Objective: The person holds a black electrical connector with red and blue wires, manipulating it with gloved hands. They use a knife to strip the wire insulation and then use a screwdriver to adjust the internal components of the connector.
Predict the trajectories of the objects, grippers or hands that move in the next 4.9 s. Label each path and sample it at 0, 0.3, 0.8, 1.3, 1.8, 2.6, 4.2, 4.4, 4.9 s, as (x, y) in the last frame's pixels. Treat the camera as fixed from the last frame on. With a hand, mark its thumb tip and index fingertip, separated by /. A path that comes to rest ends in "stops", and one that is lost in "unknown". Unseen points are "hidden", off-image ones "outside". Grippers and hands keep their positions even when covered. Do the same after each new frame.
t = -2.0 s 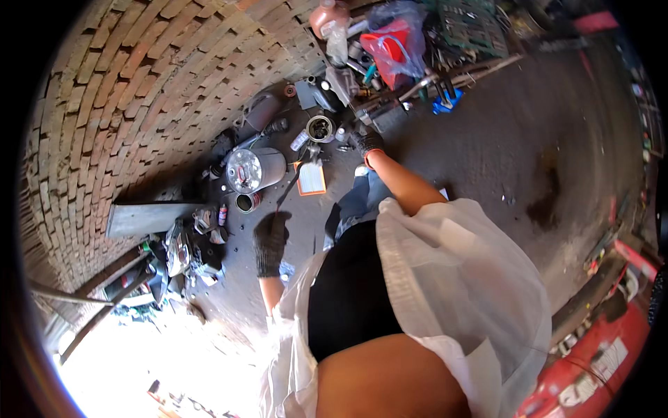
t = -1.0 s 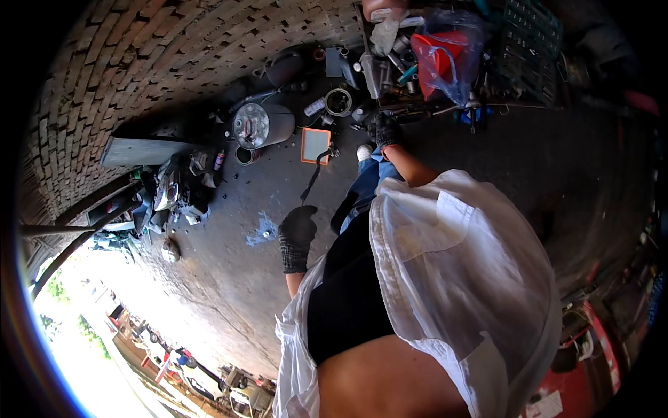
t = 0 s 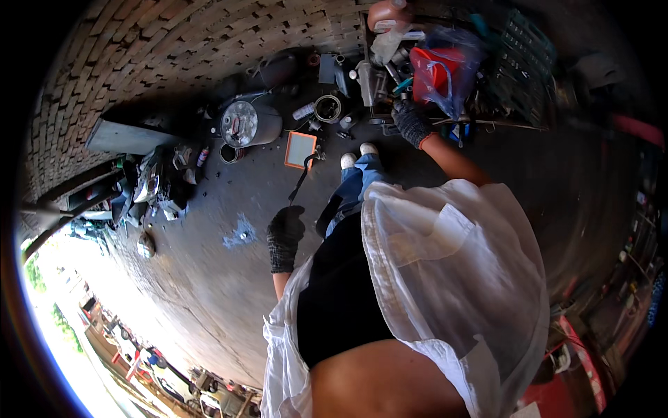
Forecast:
wire harness with black connector: (299, 183) (296, 191) (228, 214) (198, 315) (194, 342) (197, 385) (220, 404) (217, 402) (210, 401)
small black knife: hidden (406, 102) (244, 204) (202, 304) (196, 342) (193, 376) hidden hidden hidden
left hand: (298, 223)/(300, 213) (295, 211)/(306, 213) (253, 249)/(248, 235) (213, 321)/(212, 315) (203, 348)/(203, 343) (204, 392)/(192, 387) (223, 408)/(218, 405) (220, 406)/(216, 404) (212, 404)/(208, 401)
right hand: (400, 118)/(399, 113) (402, 117)/(401, 114) (253, 205)/(245, 203) (202, 303)/(187, 293) (185, 335)/(184, 340) (191, 372)/(190, 376) (218, 397)/(218, 402) (216, 396)/(215, 401) (209, 396)/(208, 400)

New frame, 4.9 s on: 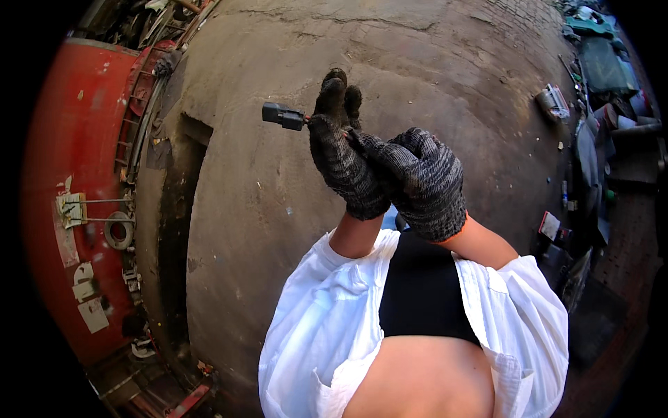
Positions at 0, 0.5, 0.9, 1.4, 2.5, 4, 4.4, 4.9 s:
wire harness with black connector: (339, 130) outside outside outside outside outside stops
small black knife: hidden (396, 13) outside outside hidden outside stops
left hand: (310, 123)/(329, 84) outside outside outside outside outside outside outside
right hand: (380, 171)/(361, 137) (414, 30)/(409, 11) outside outside outside outside outside outside

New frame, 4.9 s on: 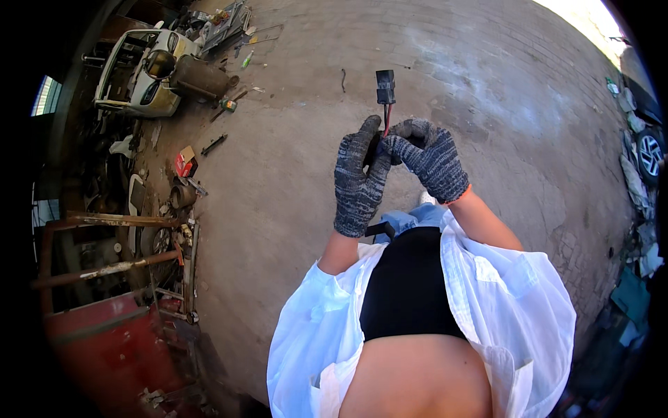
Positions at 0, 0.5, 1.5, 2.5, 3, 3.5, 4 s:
wire harness with black connector: (384, 141) (359, 10) outside outside outside outside outside
small black knife: (403, 186) (368, 24) outside outside outside outside hidden
left hand: (383, 154)/(380, 129) (359, 16)/(356, 9) outside outside outside outside outside
right hand: (389, 141)/(387, 138) (365, 8)/(361, 12) outside outside outside outside unknown

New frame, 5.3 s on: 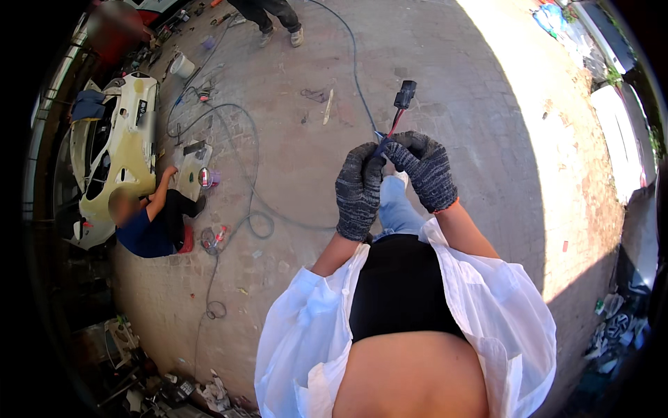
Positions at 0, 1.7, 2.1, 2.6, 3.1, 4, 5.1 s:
wire harness with black connector: (381, 147) outside outside outside outside outside outside
small black knife: (380, 137) hidden outside outside outside hidden outside
left hand: (373, 158)/(376, 151) outside outside outside outside outside outside
right hand: (387, 150)/(384, 144) outside outside outside outside outside outside

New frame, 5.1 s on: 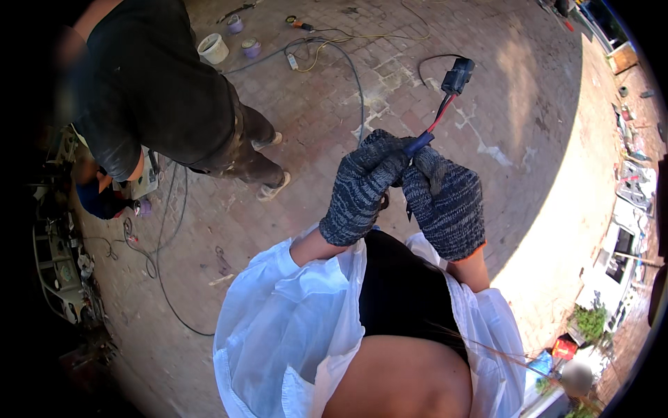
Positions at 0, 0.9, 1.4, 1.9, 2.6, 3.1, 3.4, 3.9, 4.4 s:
wire harness with black connector: (417, 145) (376, 117) (379, 124) (378, 123) (379, 135) (381, 135) (380, 125) (381, 124) (388, 119)
small black knife: (409, 204) (382, 174) hidden hidden hidden hidden (387, 153) (387, 147) (387, 140)
left hand: (399, 159)/(411, 146) (360, 131)/(379, 106) (363, 136)/(382, 111) (368, 137)/(381, 116) (368, 146)/(383, 127) (369, 145)/(384, 124) (364, 142)/(382, 120) (365, 138)/(382, 116) (367, 131)/(388, 110)
right hand: (401, 181)/(404, 157) (383, 165)/(387, 151) (380, 159)/(385, 153) (380, 161)/(388, 156) (373, 173)/(384, 165) (377, 171)/(385, 165) (386, 165)/(387, 164) (378, 162)/(382, 155) (384, 159)/(382, 146)

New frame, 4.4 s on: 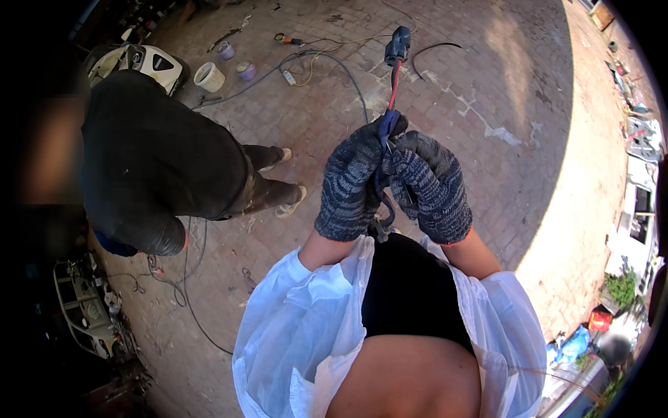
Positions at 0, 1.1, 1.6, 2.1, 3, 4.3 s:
wire harness with black connector: (387, 129) (371, 138) (378, 137) (383, 134) (399, 141) (393, 160)
small black knife: (390, 149) hidden hidden (422, 173) (441, 180) (468, 173)
left hand: (369, 145)/(387, 120) (366, 151)/(373, 129) (380, 154)/(387, 142) (378, 147)/(390, 132) (391, 157)/(398, 132) (379, 160)/(388, 141)
right hand: (390, 168)/(386, 156) (391, 157)/(384, 166) (410, 156)/(390, 170) (393, 175)/(388, 169) (409, 176)/(408, 169) (467, 169)/(434, 155)

